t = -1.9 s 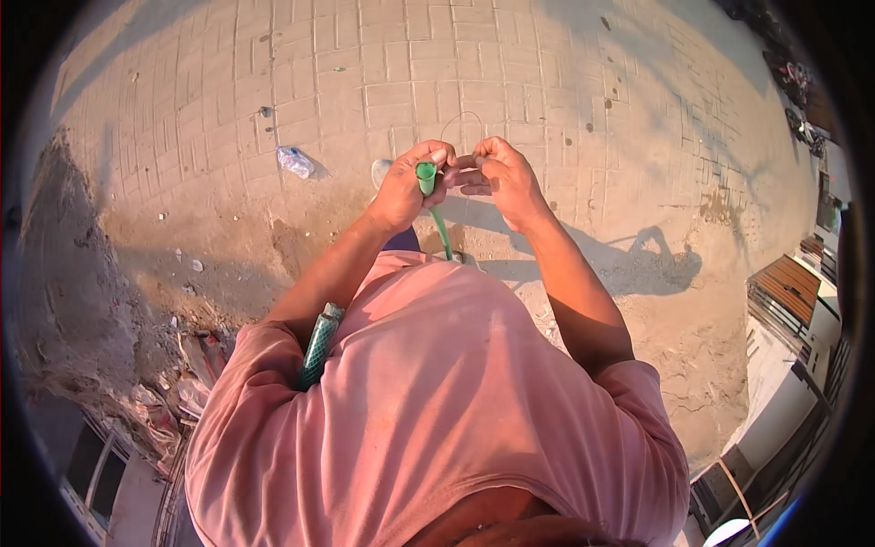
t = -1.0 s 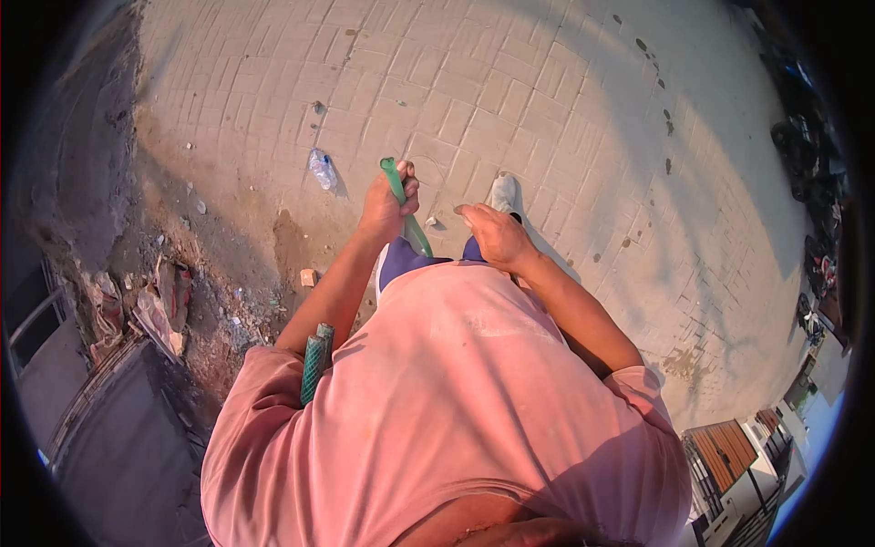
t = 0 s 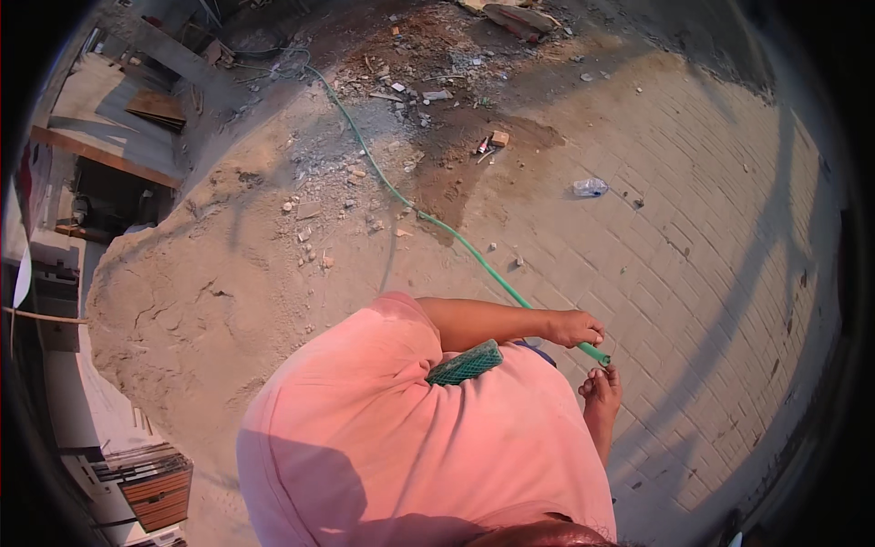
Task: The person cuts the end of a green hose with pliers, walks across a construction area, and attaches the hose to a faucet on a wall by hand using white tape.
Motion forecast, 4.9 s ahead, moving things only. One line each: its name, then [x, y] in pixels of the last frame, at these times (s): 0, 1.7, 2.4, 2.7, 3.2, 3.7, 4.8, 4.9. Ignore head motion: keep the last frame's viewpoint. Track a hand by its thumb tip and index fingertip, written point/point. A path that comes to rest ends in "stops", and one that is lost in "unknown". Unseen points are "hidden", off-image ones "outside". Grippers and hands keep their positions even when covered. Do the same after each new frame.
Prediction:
green garden hose: [591, 351] [511, 383] [515, 362] [517, 372] [512, 371] [527, 361] [748, 376] [754, 369]
thin metal wire: hidden [546, 379] [561, 365] [567, 365] [546, 371] [542, 371] hidden hidden
pliers with green hose-covered handles: [466, 364] [352, 462] [363, 472] [367, 482] [369, 485] [381, 459] [671, 397] [681, 393]
left hand: [599, 341]/[595, 347] [532, 368]/[520, 378] [541, 357]/[535, 370] [541, 356]/[552, 360] [527, 354]/[543, 347] [530, 341]/[536, 348] [739, 341]/[735, 337] [747, 338]/[743, 335]
right hand: [603, 369]/[599, 367] [561, 392]/[554, 385] [578, 395]/[576, 386] [571, 394]/[560, 398] [550, 393]/[539, 395] [555, 400]/[551, 398] unknown

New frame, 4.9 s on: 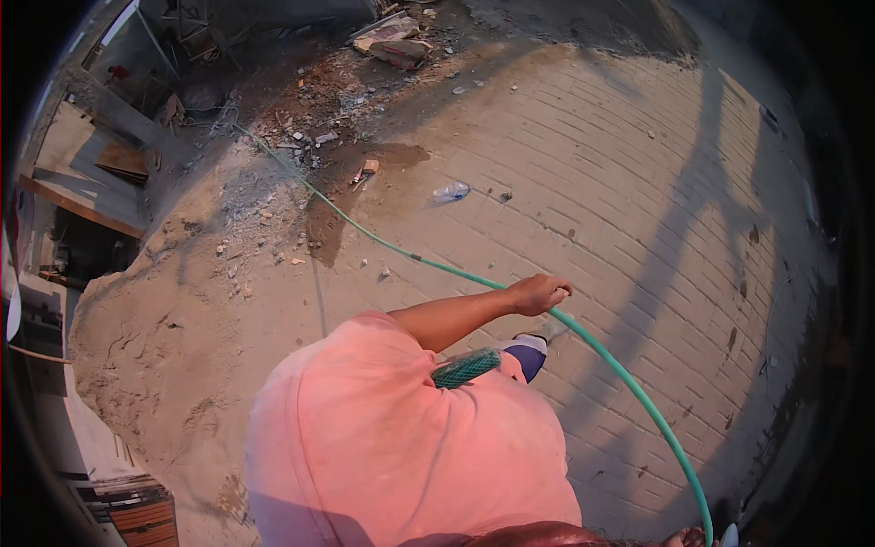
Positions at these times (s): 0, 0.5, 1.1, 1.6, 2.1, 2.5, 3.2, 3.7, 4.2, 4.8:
green garden hose: [581, 334] [733, 308] [778, 405] [777, 377] [804, 378] [826, 381] hidden hidden hidden hidden
pliers with green hose-covered handles: [466, 368] [690, 328] [724, 240] [748, 269] [801, 292] [827, 306] [832, 338] hidden hidden hidden
left hand: [565, 297]/[569, 295] [801, 306]/[800, 308] [740, 289]/[735, 293] [744, 308]/[741, 305] [792, 329]/[790, 329] [817, 335]/[817, 335] [828, 358]/[826, 361] unknown

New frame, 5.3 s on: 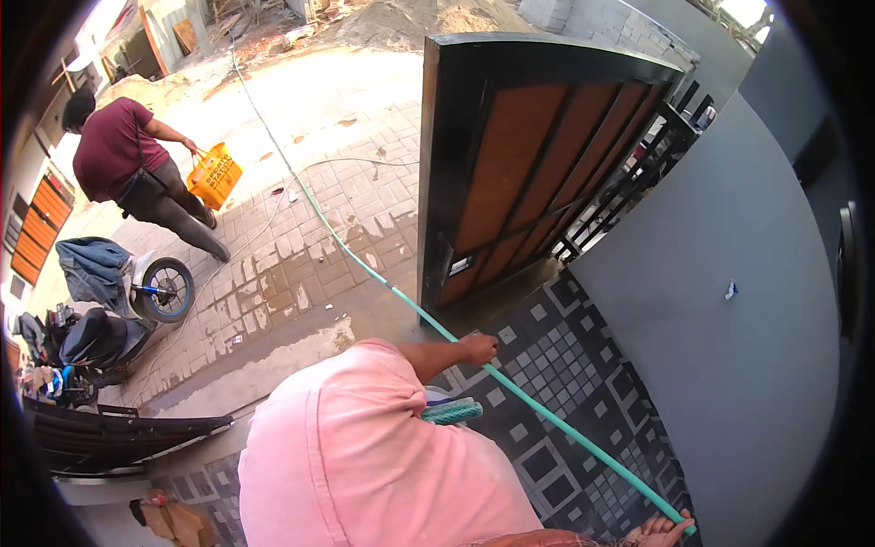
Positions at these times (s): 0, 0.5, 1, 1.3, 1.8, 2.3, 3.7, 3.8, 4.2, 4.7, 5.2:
green garden hose: [547, 414] [580, 359] [613, 330] [643, 336] [654, 288] [656, 265] [620, 283] [620, 284] [620, 287] stops
thin metal wire: hidden [577, 333] [622, 316] [670, 326] [661, 263] [658, 250] [627, 252] stops
pliers with green hose-covered handles: [453, 410] [405, 407] [500, 367] [598, 335] [624, 275] [626, 246] [618, 273] [618, 276] [619, 283] [619, 288] [618, 291]
left hand: [497, 352]/[494, 353] [587, 322]/[590, 317] [629, 300]/[631, 305] [666, 320]/[664, 317] [662, 261]/[664, 274] [663, 249]/[667, 258] [625, 253]/[626, 261] [625, 255]/[625, 264] [625, 258]/[624, 266] stops
right hand: [695, 520]/[680, 516] [593, 348]/[589, 354] [622, 342]/[615, 335] [672, 342]/[670, 336] [671, 282]/[659, 282] [661, 266]/[656, 265] [718, 302]/[717, 298] stops

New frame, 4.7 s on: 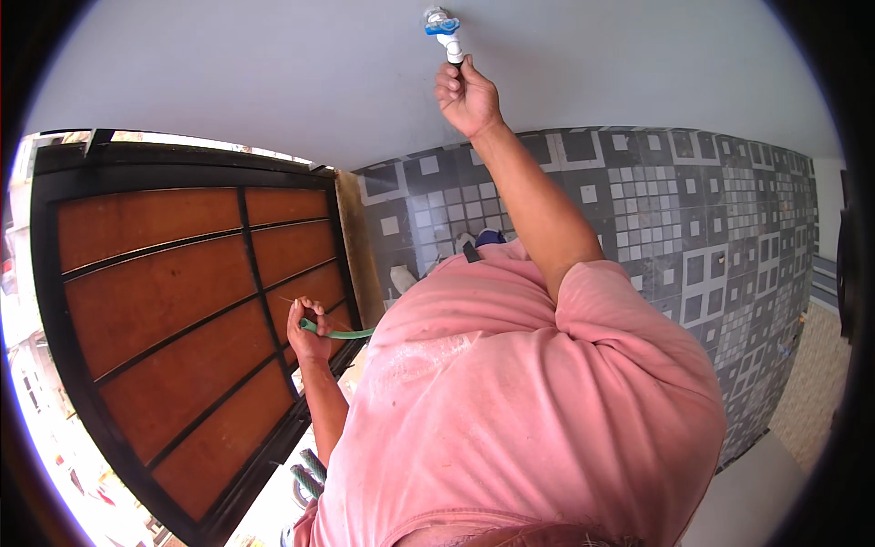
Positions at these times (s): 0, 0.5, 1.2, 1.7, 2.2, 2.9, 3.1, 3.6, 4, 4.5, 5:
green garden hose: [332, 334] [337, 331] [336, 334] [338, 329] [343, 326] [271, 229] [263, 214] [281, 233] [294, 247] [313, 255] [337, 232]
thin metal wire: [290, 299] [294, 294] [296, 294] [298, 290] [304, 286] [215, 164] [224, 144] [268, 165] [282, 177] [288, 186] [310, 162]
pliers with green hose-covered handles: [309, 475] [312, 471] [309, 473] [310, 467] [315, 467] [240, 405] [194, 352] [176, 330] [190, 353] [222, 384] [249, 393]
left hand: [296, 302]/[306, 305] [302, 296]/[312, 301] [304, 298]/[314, 303] [306, 293]/[316, 298] [312, 288]/[321, 295] [230, 173]/[248, 182] [229, 150]/[242, 160] [270, 173]/[275, 186] [285, 185]/[291, 199] [295, 193]/[305, 205] [321, 165]/[332, 172]
right hand: [476, 50]/[450, 62] [476, 48]/[451, 57] [476, 51]/[450, 69] [478, 51]/[456, 61] [469, 60]/[454, 59] [465, 65]/[450, 62] [470, 66]/[450, 64] [480, 60]/[450, 62] [481, 55]/[446, 60] [470, 61]/[452, 61] [456, 64]/[444, 64]

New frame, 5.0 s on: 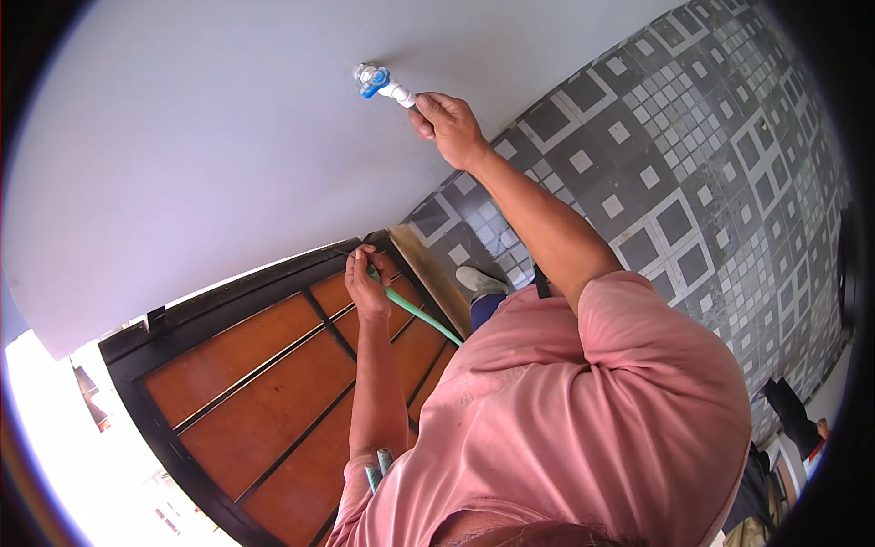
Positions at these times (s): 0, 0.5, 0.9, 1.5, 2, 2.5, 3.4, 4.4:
green garden hose: [403, 302] [412, 317] [415, 321] [411, 330] [412, 329] [412, 327] [411, 335] [434, 200]
thin metal wire: [347, 253] [363, 271] [364, 274] [362, 286] [363, 285] [366, 281] [364, 291] [342, 161]
pliers with green hose-covered handles: [379, 470] [381, 476] [383, 478] [387, 482] [390, 481] [389, 478] [394, 483] [378, 456]
left hand: [359, 251]/[371, 252] [373, 269]/[386, 270] [373, 272]/[385, 272] [373, 282]/[384, 283] [374, 282]/[386, 283] [377, 279]/[388, 280] [376, 288]/[387, 290] [366, 166]/[370, 158]
right hand: [417, 101]/[407, 106] [424, 88]/[408, 108] [425, 83]/[406, 110] [423, 79]/[409, 103] [422, 83]/[407, 104] [425, 79]/[408, 101] [421, 84]/[407, 97] [424, 99]/[415, 101]

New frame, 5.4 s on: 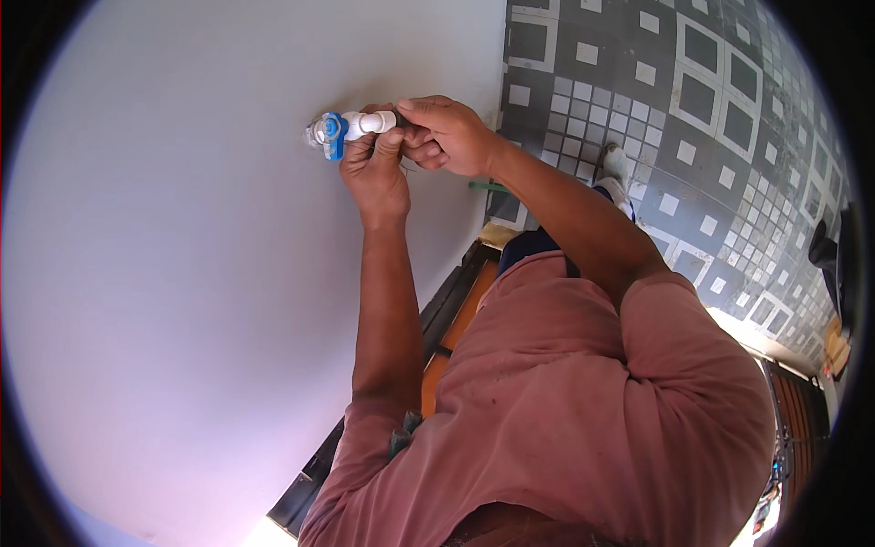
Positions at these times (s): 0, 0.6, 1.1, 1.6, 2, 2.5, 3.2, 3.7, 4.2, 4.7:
right hand: [403, 96]/[412, 134] [403, 109]/[385, 125] [402, 95]/[395, 130] [406, 111]/[398, 133] [407, 119]/[399, 129] [407, 121]/[397, 123] [402, 123]/[391, 108] [403, 126]/[407, 111] [409, 132]/[415, 125] [406, 128]/[400, 129]

